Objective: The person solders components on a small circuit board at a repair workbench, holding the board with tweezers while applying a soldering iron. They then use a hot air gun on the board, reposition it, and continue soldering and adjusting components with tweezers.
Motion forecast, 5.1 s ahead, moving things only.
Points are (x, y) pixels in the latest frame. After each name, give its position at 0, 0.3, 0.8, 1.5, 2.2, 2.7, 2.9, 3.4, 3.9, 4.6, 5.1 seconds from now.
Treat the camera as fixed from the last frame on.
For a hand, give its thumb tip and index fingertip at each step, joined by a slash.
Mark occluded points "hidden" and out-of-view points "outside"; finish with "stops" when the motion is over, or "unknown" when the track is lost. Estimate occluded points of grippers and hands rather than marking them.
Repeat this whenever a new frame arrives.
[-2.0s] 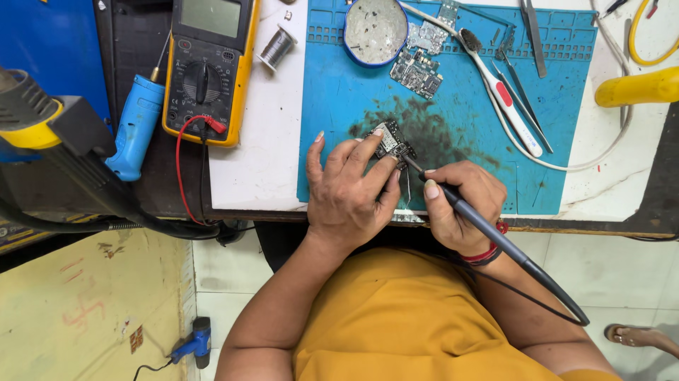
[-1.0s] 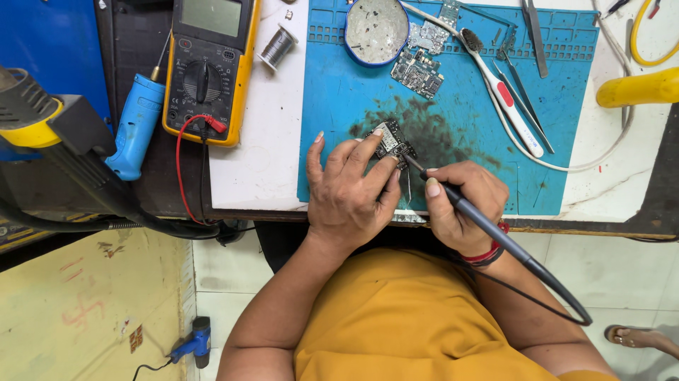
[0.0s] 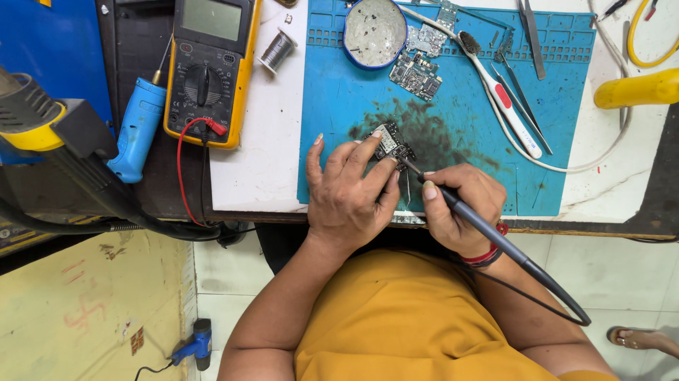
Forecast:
grey-handled soldering iron: (469, 215) (469, 225) (479, 268) (563, 355) (570, 370) outside outside outside outside outside outside
small black circuit board with silver shield: (390, 144) (389, 155) (401, 196) (466, 283) (481, 299) (482, 312) (485, 312) (491, 317) (493, 323) (499, 333) (512, 348)
left hand: (394, 176)/(389, 161) (393, 185)/(389, 170) (405, 225)/(401, 213) (469, 308)/(465, 298) (484, 325)/(481, 315) (486, 337)/(482, 327) (488, 337)/(483, 327) (494, 341)/(492, 333) (496, 348)/(494, 339) (502, 358)/(498, 348) (515, 371)/(511, 362)
right hand: (428, 179)/(433, 177) (429, 188)/(434, 184) (439, 232)/(445, 230) (518, 318)/(520, 317) (523, 331)/(529, 334) (524, 343)/(530, 347) (526, 344)/(533, 347) (533, 349)/(540, 353) (536, 356)/(541, 358) (543, 366)/(545, 366) (556, 380)/outside

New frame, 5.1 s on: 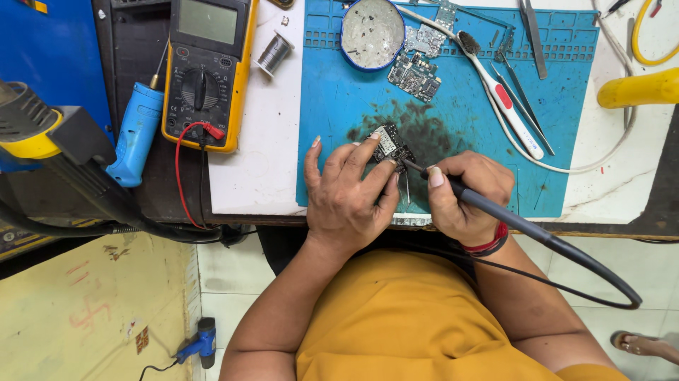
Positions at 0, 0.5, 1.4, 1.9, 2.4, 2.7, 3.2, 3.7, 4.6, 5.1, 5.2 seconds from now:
grey-handled soldering iron: (486, 205) (494, 217) (516, 234) (512, 237) (512, 238) (508, 242) (516, 241) (513, 242) (511, 244) stops
small black circuit board with silver shield: (389, 146) (399, 156) (418, 170) (416, 174) (416, 175) (413, 179) (420, 178) (417, 179) (417, 180) stops
left hand: (395, 178)/(389, 165) (405, 189)/(399, 176) (423, 202)/(417, 189) (421, 205)/(417, 192) (421, 205)/(416, 192) (418, 208)/(412, 195) (424, 207)/(419, 195) (421, 209)/(418, 197) stops
right hand: (433, 167)/(440, 174) (442, 179)/(449, 185) (463, 194)/(472, 200) (461, 198)/(466, 204) (461, 198)/(467, 204) (457, 203)/(463, 209) (465, 202)/(471, 208) (463, 203)/(467, 209) (462, 204)/(466, 210) stops

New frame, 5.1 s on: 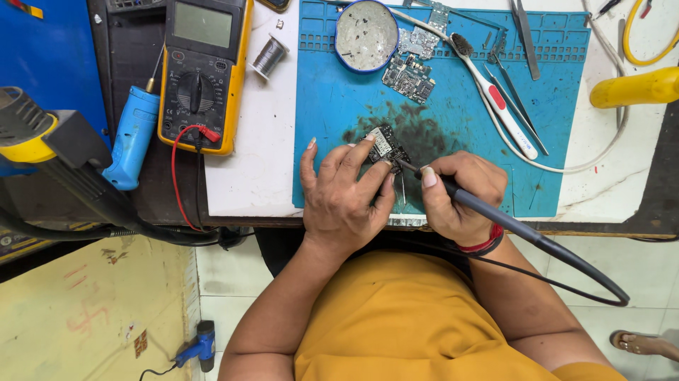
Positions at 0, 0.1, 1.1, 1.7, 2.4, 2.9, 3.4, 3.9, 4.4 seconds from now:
grey-handled soldering iron: (478, 205) (479, 208) (482, 221) (484, 227) (484, 235) (485, 238) stops
small black circuit board with silver shield: (385, 147) (386, 149) (389, 161) (391, 166) (392, 173) (393, 175) (392, 176) stops
left hand: (390, 179)/(384, 166) (391, 180)/(385, 167) (395, 191)/(389, 178) (397, 196)/(391, 183) (398, 204)/(392, 191) (399, 206)/(393, 194) stops
right hand: (427, 168)/(434, 175) (428, 170)/(435, 177) (432, 182)/(437, 189) (434, 189)/(441, 193) (434, 197)/(440, 203) (436, 198)/(441, 204) (435, 200)/(440, 206) stops

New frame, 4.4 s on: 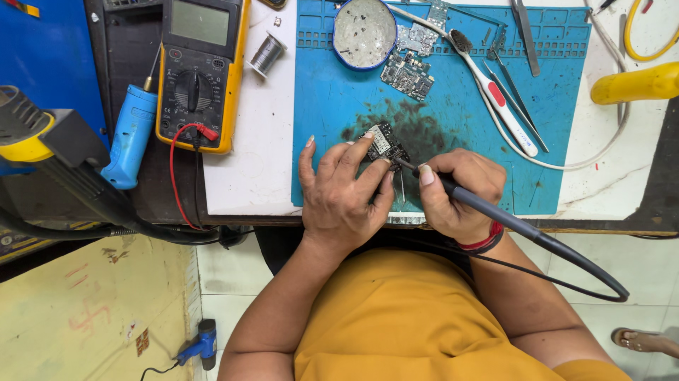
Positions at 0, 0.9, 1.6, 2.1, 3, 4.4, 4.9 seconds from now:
grey-handled soldering iron: (476, 202) (506, 183) (514, 130) (495, 150) (488, 184) (476, 184) (477, 183)
small black circuit board with silver shield: (384, 144) (390, 144) (392, 150) (409, 150) (400, 147) (391, 150) (392, 150)
left hand: (390, 176)/(384, 162) (390, 176)/(380, 138) (379, 162)/(391, 118) (390, 167)/(399, 122) (388, 173)/(387, 128) (378, 172)/(378, 132) (378, 173)/(378, 133)
right hand: (426, 164)/(431, 171) (471, 154)/(474, 156) (501, 104)/(486, 97) (462, 127)/(470, 109) (447, 158)/(449, 150) (433, 161)/(435, 159) (433, 161)/(435, 159)

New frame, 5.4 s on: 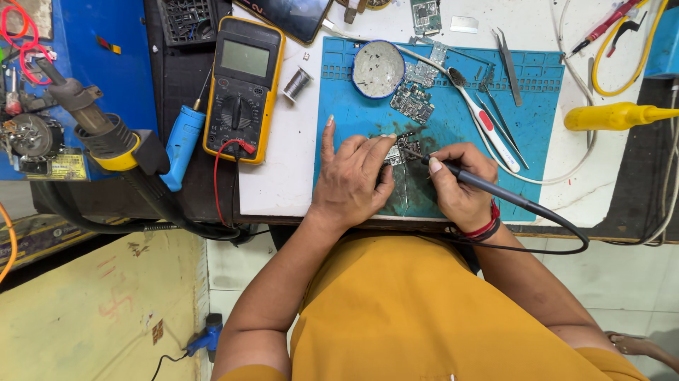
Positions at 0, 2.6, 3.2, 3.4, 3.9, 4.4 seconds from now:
grey-handled soldering iron: (471, 179) (474, 160) (470, 175) stops
small black circuit board with silver shield: (400, 150) (393, 144) (397, 141) stops
right hand: (435, 159)/(437, 157) (451, 143)/(454, 134) (439, 153)/(444, 152) stops

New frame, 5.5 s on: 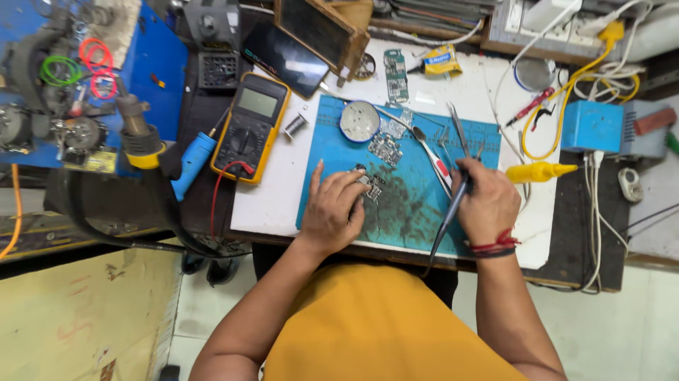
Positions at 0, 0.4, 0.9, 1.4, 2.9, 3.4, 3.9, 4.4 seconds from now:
grey-handled soldering iron: (457, 199) (459, 193) (470, 198) (431, 218) (420, 208) (436, 219) (432, 217) (430, 215)
small black circuit board with silver shield: (367, 185) (367, 176) (367, 176) (367, 176) (367, 176) (372, 176) (373, 171) (373, 170)
dark straight tweezers: (451, 164) (451, 164) (463, 156) (405, 189) (310, 135) (342, 170) (347, 167) (346, 165)
left hand: (360, 203)/(366, 188) (387, 224)/(394, 215) (400, 224)/(410, 210) (385, 193)/(398, 173) (344, 131)/(337, 128) (366, 181)/(362, 178) (371, 181)/(366, 177) (371, 178)/(366, 174)
right hand: (454, 172)/(458, 164) (460, 176)/(465, 170) (471, 173)/(479, 170) (421, 204)/(433, 195) (403, 193)/(416, 181) (410, 201)/(411, 199) (405, 199)/(408, 197) (404, 198)/(407, 196)

